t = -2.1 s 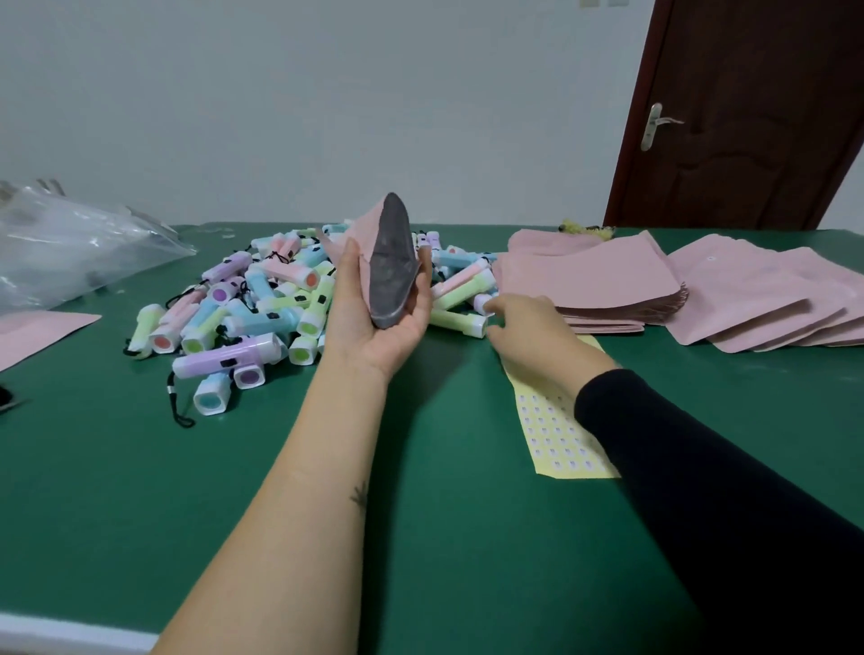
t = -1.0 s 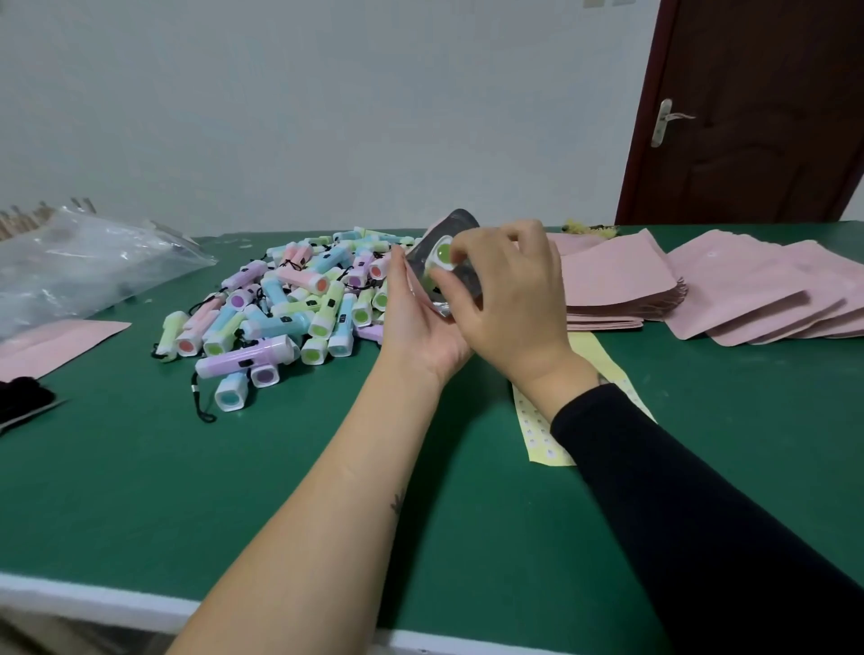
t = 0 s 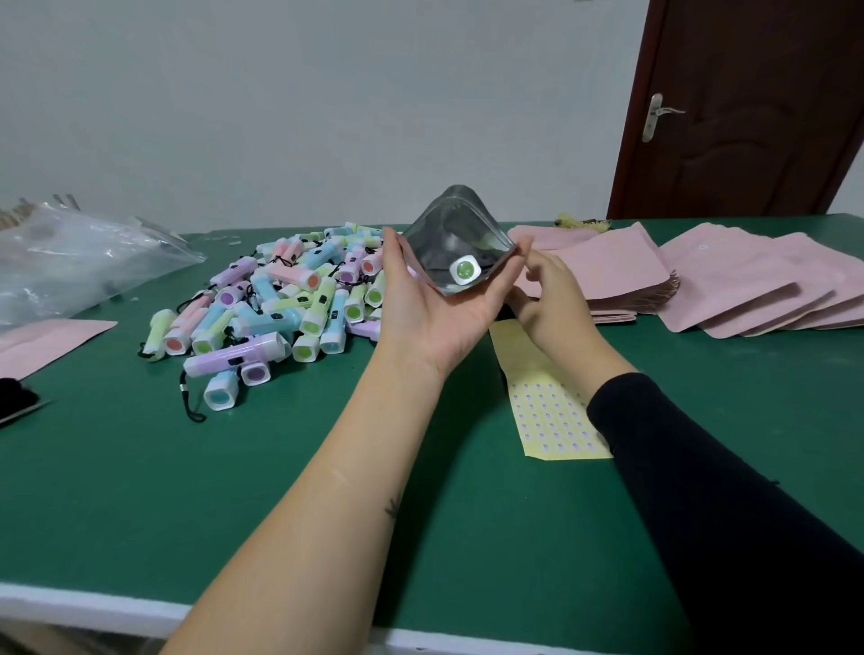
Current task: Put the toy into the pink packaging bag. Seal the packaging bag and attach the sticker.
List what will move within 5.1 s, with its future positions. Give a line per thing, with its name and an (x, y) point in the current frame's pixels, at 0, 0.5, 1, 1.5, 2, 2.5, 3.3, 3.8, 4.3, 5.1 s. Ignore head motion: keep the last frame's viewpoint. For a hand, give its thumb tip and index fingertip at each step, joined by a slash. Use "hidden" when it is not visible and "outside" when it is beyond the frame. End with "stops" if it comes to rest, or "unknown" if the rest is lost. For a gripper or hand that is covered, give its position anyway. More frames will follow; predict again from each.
pink zip packaging bag: (456, 243) (473, 248) (505, 212) (455, 261) (454, 257) (447, 277) (467, 287) (472, 293) (473, 313) (473, 323)
green toy flashlight: (464, 269) (483, 280) hidden hidden hidden hidden hidden hidden hidden hidden
left hand: (405, 217)/(493, 228) (413, 225)/(515, 242) (421, 220)/(436, 255) (427, 276)/(424, 273) (427, 270)/(425, 271) (435, 269)/(423, 265) (454, 286)/(443, 279) (460, 295)/(452, 286) (470, 282)/(463, 294) (462, 295)/(460, 301)
right hand: (506, 286)/(498, 256) (514, 283)/(510, 281) (543, 240)/(530, 254) (482, 318)/(479, 308) (475, 327)/(475, 313) (478, 342)/(473, 332) (475, 325)/(472, 311) (482, 294)/(481, 296) (471, 296)/(471, 299) (462, 299)/(468, 308)

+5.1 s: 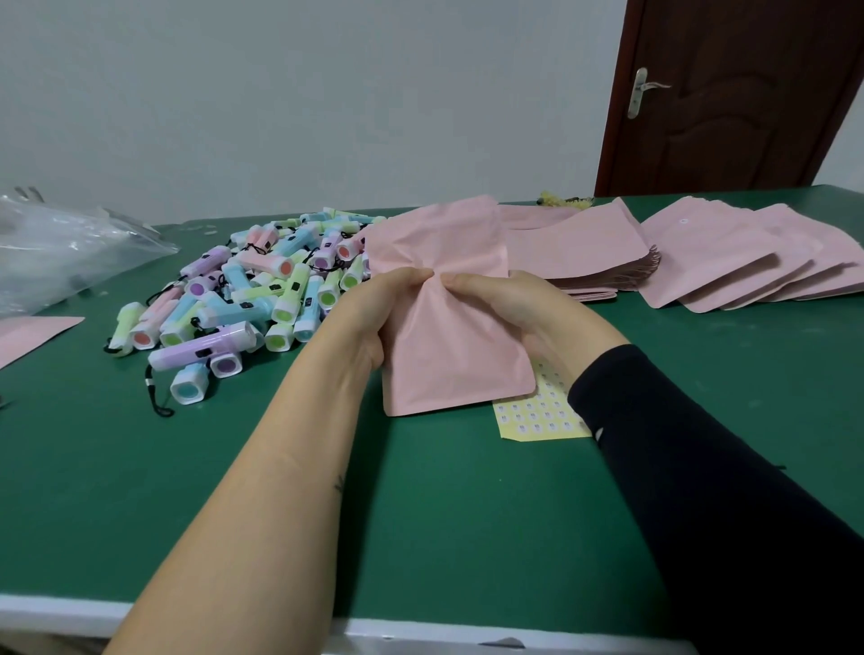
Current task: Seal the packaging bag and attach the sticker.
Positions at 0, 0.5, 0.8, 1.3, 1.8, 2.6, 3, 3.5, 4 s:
pink zip packaging bag: (448, 305) (455, 312) (452, 312) (436, 329) (443, 324) (460, 331) (458, 334) (462, 340) (467, 349)
left hand: (436, 277)/(435, 283) (445, 281)/(436, 281) (445, 278)/(435, 272) (399, 266)/(393, 258) (376, 243)/(383, 250) (399, 253)/(398, 277) (410, 258)/(410, 276) (409, 260)/(403, 268) (414, 267)/(398, 286)
right hand: (434, 280)/(443, 289) (448, 286)/(448, 294) (445, 287)/(454, 294) (430, 302)/(436, 300) (438, 295)/(440, 292) (449, 304)/(460, 300) (447, 305)/(462, 296) (448, 310)/(452, 305) (449, 323)/(450, 316)

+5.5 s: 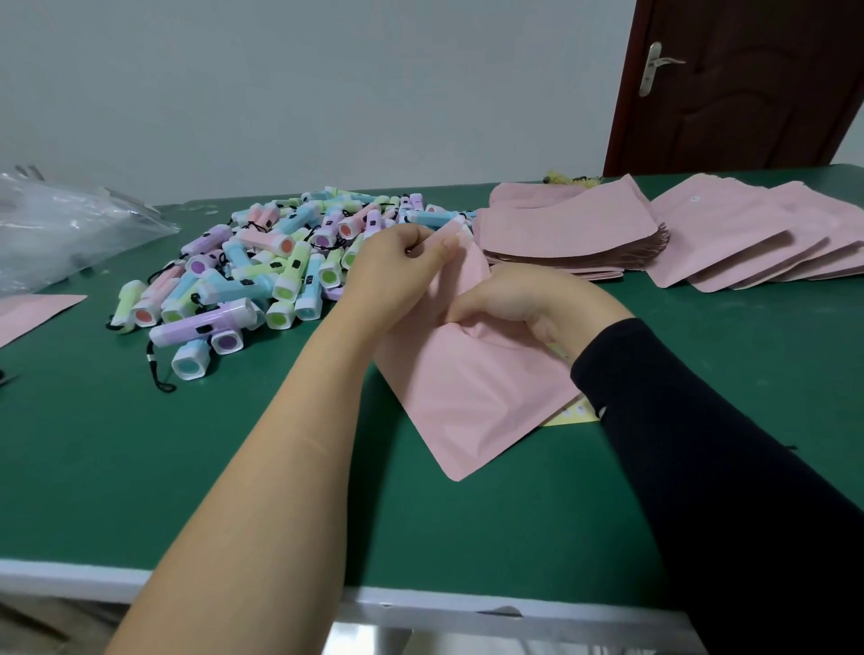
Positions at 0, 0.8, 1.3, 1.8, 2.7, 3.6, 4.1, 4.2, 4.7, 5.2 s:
pink zip packaging bag: (462, 350) (464, 343) (476, 323) (480, 308) (479, 308) (458, 321) (452, 316) (447, 306) (459, 245) (459, 243)
left hand: (449, 238)/(437, 265) (434, 246)/(419, 272) (419, 247)/(400, 275) (410, 237)/(396, 271) (408, 231)/(418, 241) (434, 241)/(427, 244) (417, 233)/(415, 236) (402, 226)/(403, 228) (460, 252)/(431, 203) (495, 265)/(432, 197)
right hand: (445, 326)/(449, 321) (442, 316)/(448, 304) (456, 294)/(467, 285) (464, 282)/(470, 277) (519, 214)/(519, 233) (503, 216)/(495, 255) (479, 229)/(468, 244) (463, 263)/(457, 262) (500, 214)/(475, 219) (507, 207)/(473, 216)

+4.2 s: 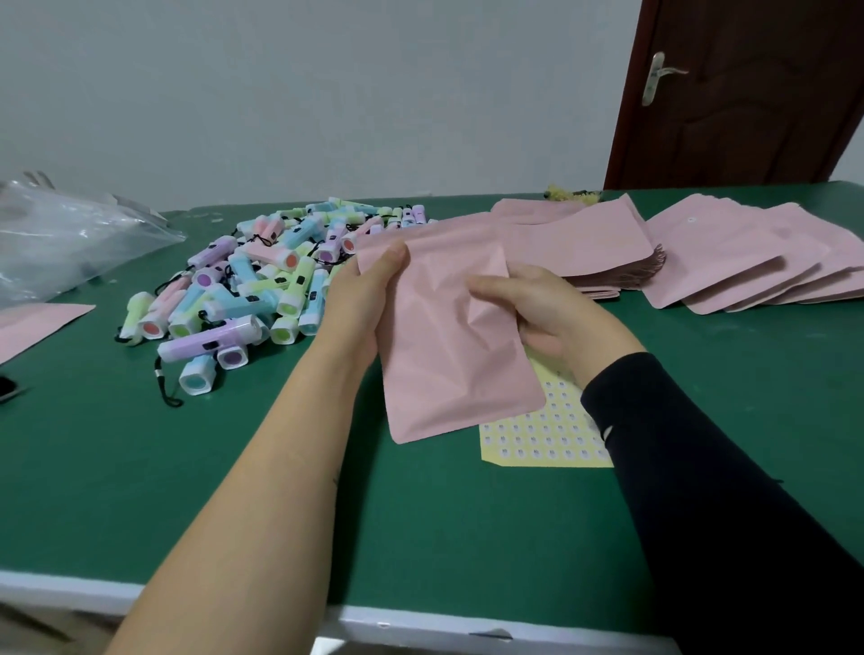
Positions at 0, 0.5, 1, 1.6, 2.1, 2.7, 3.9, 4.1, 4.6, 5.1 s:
pink zip packaging bag: (447, 325) (460, 268) (460, 266) (450, 263) (413, 227) (421, 316) (378, 334) stops
yellow sticker sheet: (551, 409) (551, 409) (551, 409) (551, 409) (551, 409) (551, 409) (550, 374) (550, 373) (551, 374) (556, 377)
small round white sticker: hidden hidden hidden hidden hidden hidden hidden hidden (547, 345) (555, 301)
left hand: (404, 248)/(404, 249) (460, 274)/(433, 224) (494, 287)/(434, 219) (500, 292)/(436, 215) (430, 234)/(419, 215) (387, 279)/(387, 264) (530, 350)/(514, 343) (527, 342)/(511, 348) (528, 344)/(511, 341) (541, 357)/(521, 334)
right hand: (463, 284)/(457, 282) (500, 238)/(475, 242) (506, 232)/(473, 239) (519, 223)/(457, 234) (485, 223)/(459, 227) (469, 319)/(459, 323) (545, 355)/(549, 347) (543, 349)/(547, 330) (541, 344)/(549, 336) (553, 298)/(556, 300)

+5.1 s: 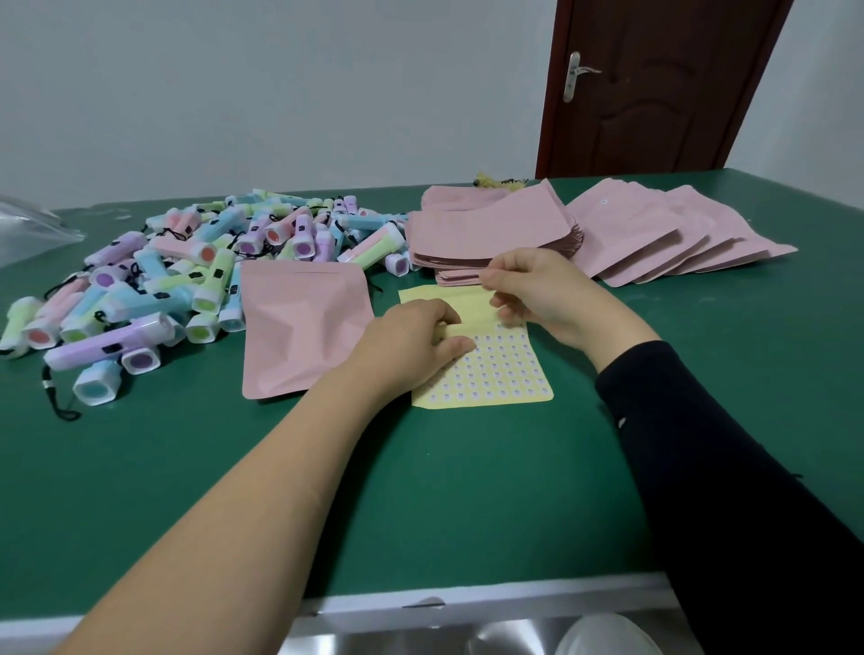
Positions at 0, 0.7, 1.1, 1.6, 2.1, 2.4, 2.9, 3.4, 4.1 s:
pink zip packaging bag: (306, 324) (311, 326) (307, 240) (345, 237) (393, 232) (400, 301) (389, 308) (395, 308) (403, 301)
yellow sticker sheet: (475, 346) (455, 354) stops
small round white sticker: (481, 280) (440, 278) (419, 261) (416, 242) (465, 235) (441, 255) (431, 274) (428, 271) hidden
left hand: (472, 335)/(453, 316) (259, 297)/(195, 280) (233, 229)/(231, 211) unknown
right hand: (479, 277)/(482, 278) (442, 279)/(440, 287) (416, 262)/(407, 267) (410, 250)/(401, 251) (456, 236)/(452, 237) (439, 258)/(431, 262) (439, 270)/(428, 279) (433, 268)/(427, 274) (424, 266)/(427, 269)

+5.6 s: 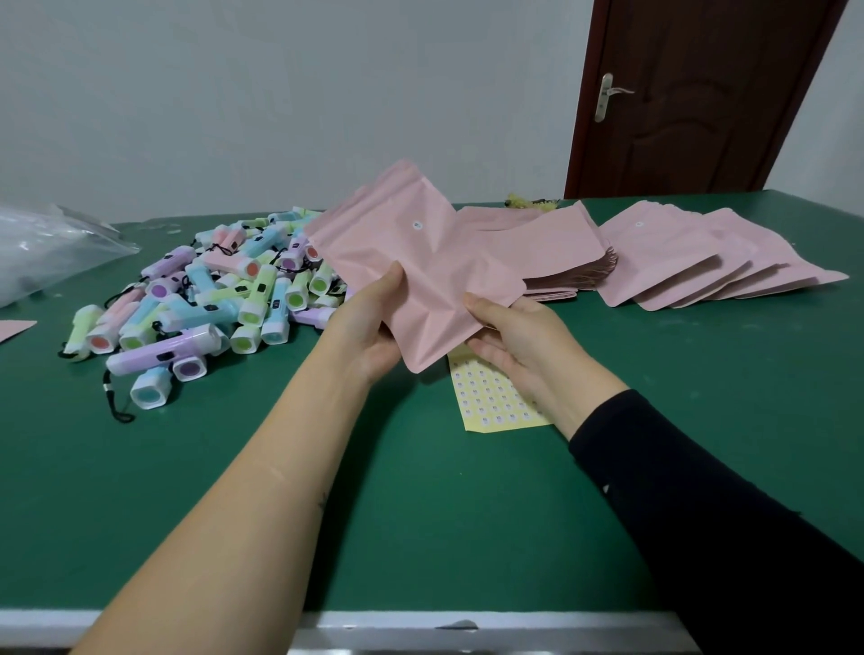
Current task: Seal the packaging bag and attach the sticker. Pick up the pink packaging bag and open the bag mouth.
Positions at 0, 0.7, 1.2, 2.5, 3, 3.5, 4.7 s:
pink zip packaging bag: (413, 265) (406, 265) (416, 275) (681, 211) (649, 228) (657, 223) (652, 244)
small round white sticker: (417, 226) (402, 226) (411, 231) (684, 185) (639, 202) (656, 194) hidden
left hand: (408, 266)/(419, 268) (395, 268)/(410, 276) (406, 267)/(419, 277) (411, 286)/(416, 283) (416, 285)/(420, 286) stops
right hand: (465, 297)/(471, 293) (462, 290)/(462, 303) (448, 301)/(451, 291) (691, 244)/(688, 247) (688, 248)/(673, 256) (675, 266)/(681, 260) (693, 270)/(704, 274)

